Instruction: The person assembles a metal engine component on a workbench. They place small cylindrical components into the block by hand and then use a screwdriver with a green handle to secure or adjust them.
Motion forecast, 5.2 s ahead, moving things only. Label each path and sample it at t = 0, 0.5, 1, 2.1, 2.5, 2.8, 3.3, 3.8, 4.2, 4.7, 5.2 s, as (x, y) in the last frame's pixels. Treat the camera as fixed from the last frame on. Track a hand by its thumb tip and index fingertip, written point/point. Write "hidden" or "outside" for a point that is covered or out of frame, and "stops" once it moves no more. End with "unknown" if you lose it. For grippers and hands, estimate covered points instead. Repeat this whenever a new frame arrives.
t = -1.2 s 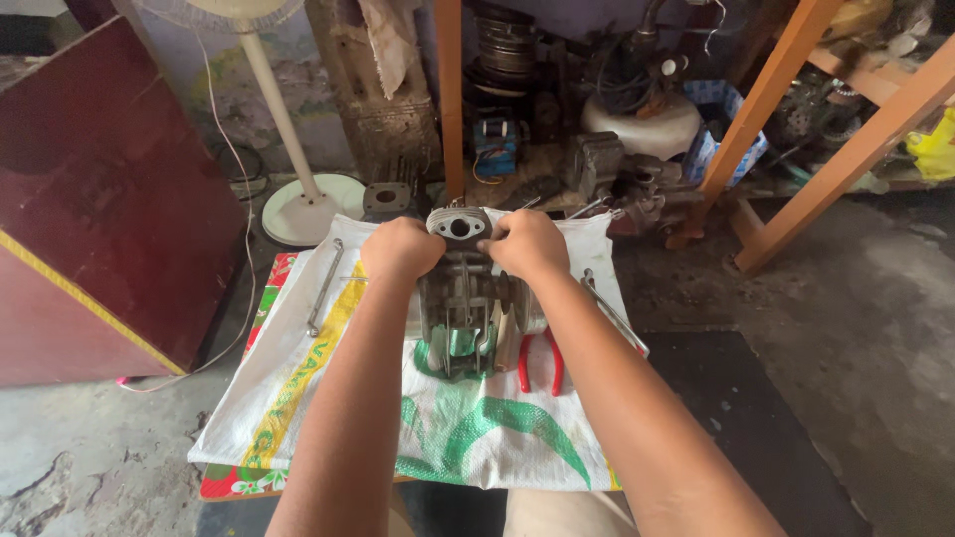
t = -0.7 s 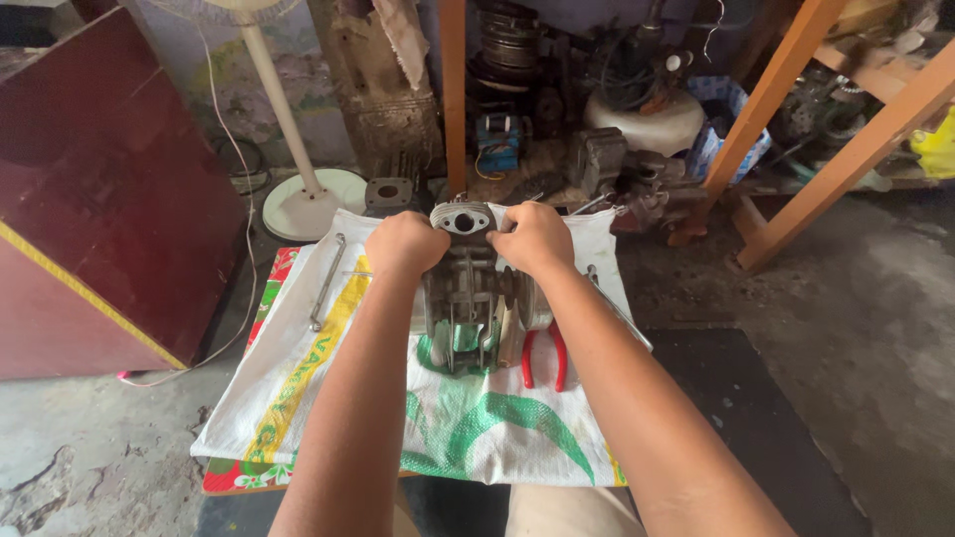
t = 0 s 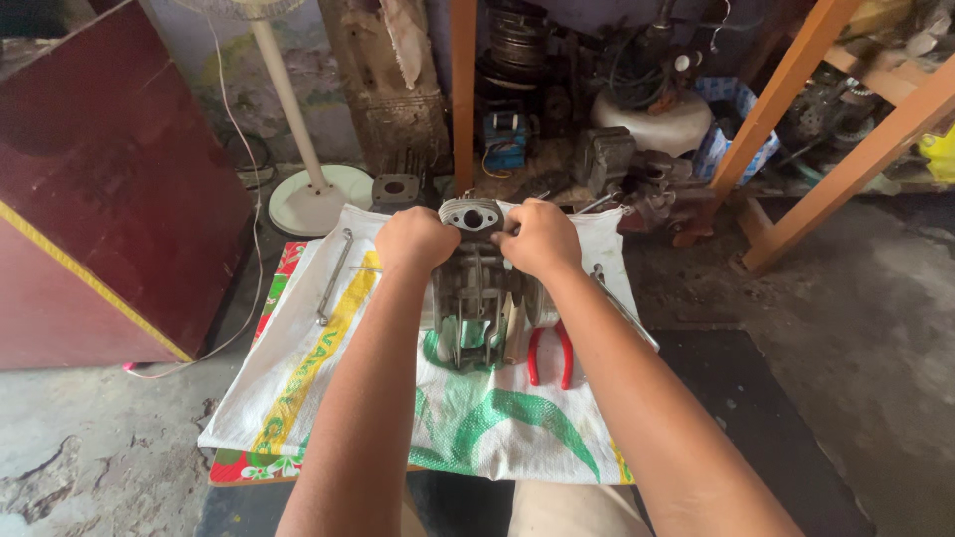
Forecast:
small silver open-end wrench: (510, 228) (513, 226) (515, 231) (513, 228) (514, 228) (514, 234) (516, 235) (513, 239) (512, 238) (510, 207) (509, 233)
right hand: (498, 239)/(514, 241) (503, 235)/(521, 235) (498, 234)/(514, 237) (500, 235)/(521, 234) (505, 224)/(526, 227) (497, 231)/(515, 232) (504, 220)/(523, 222) (502, 222)/(517, 223) (503, 218)/(509, 214) (499, 213)/(502, 203) (498, 220)/(496, 212)

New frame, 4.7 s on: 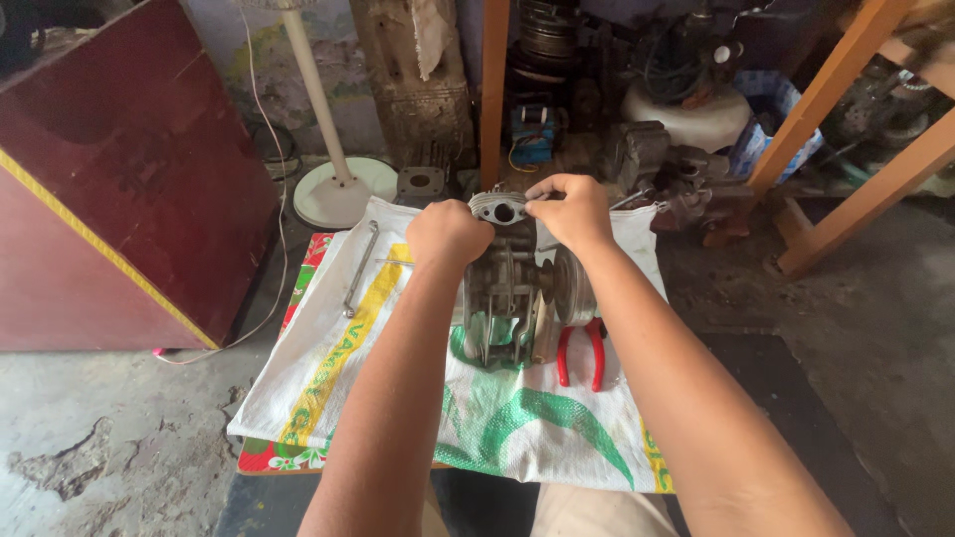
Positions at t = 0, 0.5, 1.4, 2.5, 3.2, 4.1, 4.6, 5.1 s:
small silver open-end wrench: (542, 201) (539, 229) (538, 203) (530, 201) (529, 205) stops

